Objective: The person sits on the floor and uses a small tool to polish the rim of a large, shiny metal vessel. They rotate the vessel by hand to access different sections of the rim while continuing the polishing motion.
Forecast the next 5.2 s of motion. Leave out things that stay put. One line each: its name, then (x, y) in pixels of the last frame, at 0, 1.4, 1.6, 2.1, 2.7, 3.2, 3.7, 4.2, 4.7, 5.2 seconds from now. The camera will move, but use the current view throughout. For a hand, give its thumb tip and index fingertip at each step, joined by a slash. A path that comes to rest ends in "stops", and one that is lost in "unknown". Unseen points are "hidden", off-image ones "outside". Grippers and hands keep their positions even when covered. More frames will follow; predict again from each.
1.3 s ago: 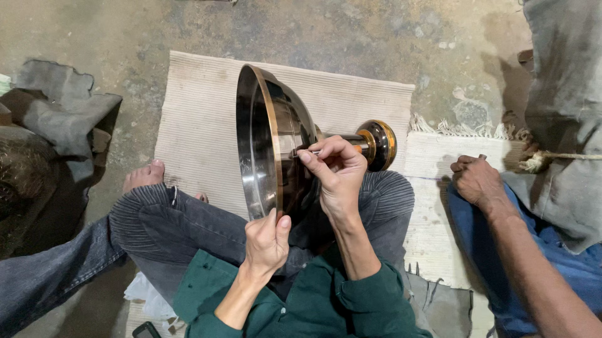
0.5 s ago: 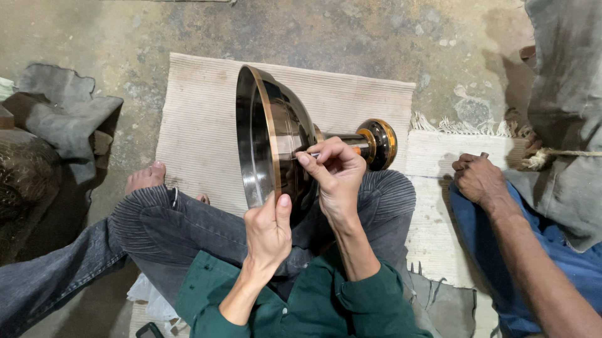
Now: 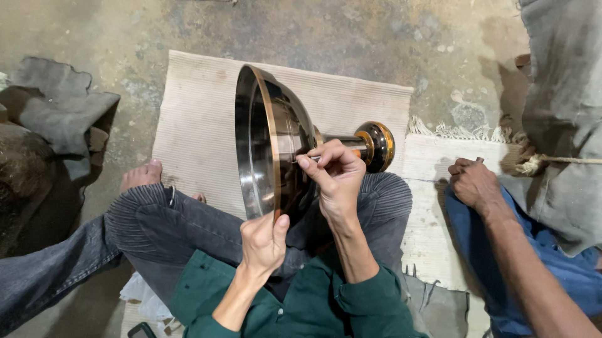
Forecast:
left hand: (286, 212)/(281, 225) (284, 201)/(282, 218) (284, 187)/(283, 205) (283, 212)/(278, 224) (284, 189)/(278, 214) (286, 214)/(282, 221) (282, 196)/(277, 216) (285, 211)/(278, 222) (280, 206)/(277, 222) (280, 190)/(277, 207)

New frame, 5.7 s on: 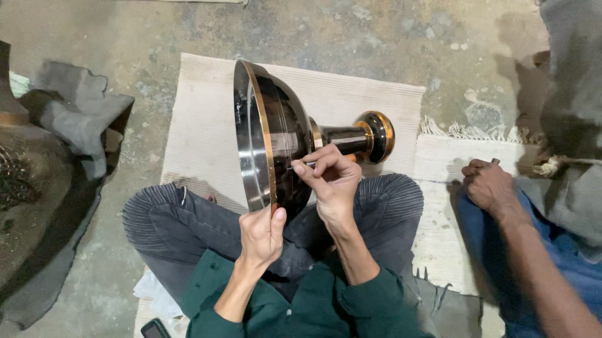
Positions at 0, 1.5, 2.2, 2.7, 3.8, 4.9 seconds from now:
left hand: (282, 206)/(278, 218) (278, 185)/(279, 199) (276, 202)/(274, 215) (273, 178)/(275, 195) stops

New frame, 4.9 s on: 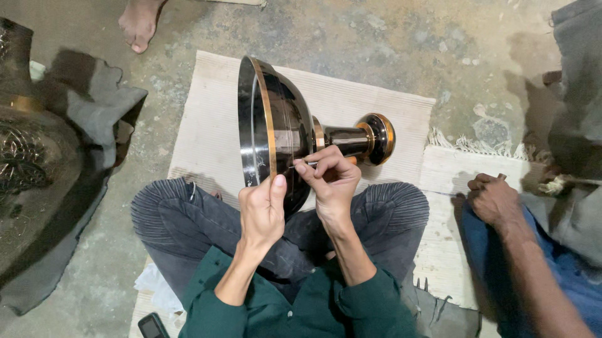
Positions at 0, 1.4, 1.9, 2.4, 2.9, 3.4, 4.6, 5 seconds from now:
left hand: (281, 173)/(281, 191) (281, 179)/(280, 193) (280, 199)/(281, 204) (280, 174)/(281, 190) (279, 202)/(278, 207) (278, 178)/(279, 193) (280, 173)/(279, 193) (284, 194)/(284, 182)

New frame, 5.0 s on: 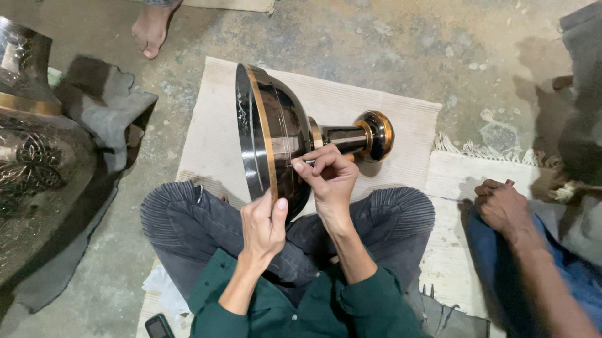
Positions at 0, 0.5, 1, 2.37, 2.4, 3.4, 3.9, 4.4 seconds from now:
left hand: (282, 197)/(283, 186) (279, 191)/(281, 201) (277, 170)/(277, 191) (280, 203)/(279, 200) (281, 208)/(279, 204) (281, 206)/(277, 201) (279, 195)/(276, 208) (275, 189)/(280, 180)

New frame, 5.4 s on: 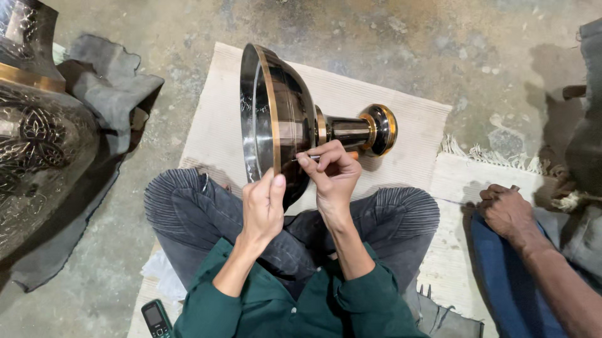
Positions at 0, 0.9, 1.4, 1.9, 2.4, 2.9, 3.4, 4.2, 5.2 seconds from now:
shiny black and gold metal vessel: (302, 127) (302, 127) (302, 125) (303, 125) (303, 126) (307, 124) (303, 133) (308, 122) (330, 149)
small metal tool with orange handle: (325, 157) (325, 155) (324, 156) (324, 156) (322, 161) (391, 138) (405, 153) (408, 142) hidden
left hand: (280, 174)/(284, 180) (282, 175)/(287, 179) (281, 167)/(285, 178) (282, 165)/(283, 180) (281, 163)/(281, 180) (288, 167)/(285, 178) (270, 136)/(264, 154) (280, 104)/(274, 124) (293, 50)/(270, 75)
right hand: (302, 159)/(318, 170) (302, 158)/(318, 169) (300, 157)/(317, 170) (301, 158)/(317, 170) (299, 163)/(317, 173) (366, 141)/(374, 131) (385, 178)/(399, 135) (394, 144)/(395, 131) (496, 212)/(498, 214)

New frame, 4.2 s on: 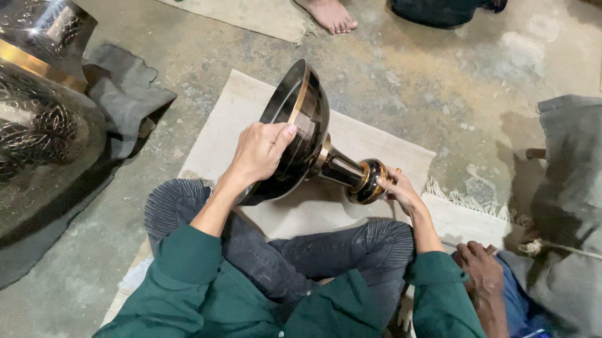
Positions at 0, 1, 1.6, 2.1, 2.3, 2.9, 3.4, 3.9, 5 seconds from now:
shiny black and gold metal vessel: (307, 148) (323, 175) (308, 159) (302, 171) (304, 166) (270, 176) (261, 171) (257, 172) (255, 165)
small metal tool with orange handle: (388, 180) hidden hidden outside outside (378, 214) (349, 237) (340, 233) (329, 239)
left hand: (293, 126)/(282, 143) (310, 85)/(285, 103) (274, 245)/(266, 216) (275, 267)/(288, 243) (253, 249)/(267, 237) (184, 241)/(198, 212) (153, 193)/(179, 172) (174, 198)/(188, 157) (192, 192)/(217, 140)
right hand: (376, 179)/(377, 169) (460, 249)/(461, 251) (487, 232)/(486, 218) (489, 230)/(490, 223) (461, 264)/(450, 261) (351, 206)/(350, 208) (317, 226)/(325, 241) (308, 228)/(316, 235) (289, 234)/(308, 241)

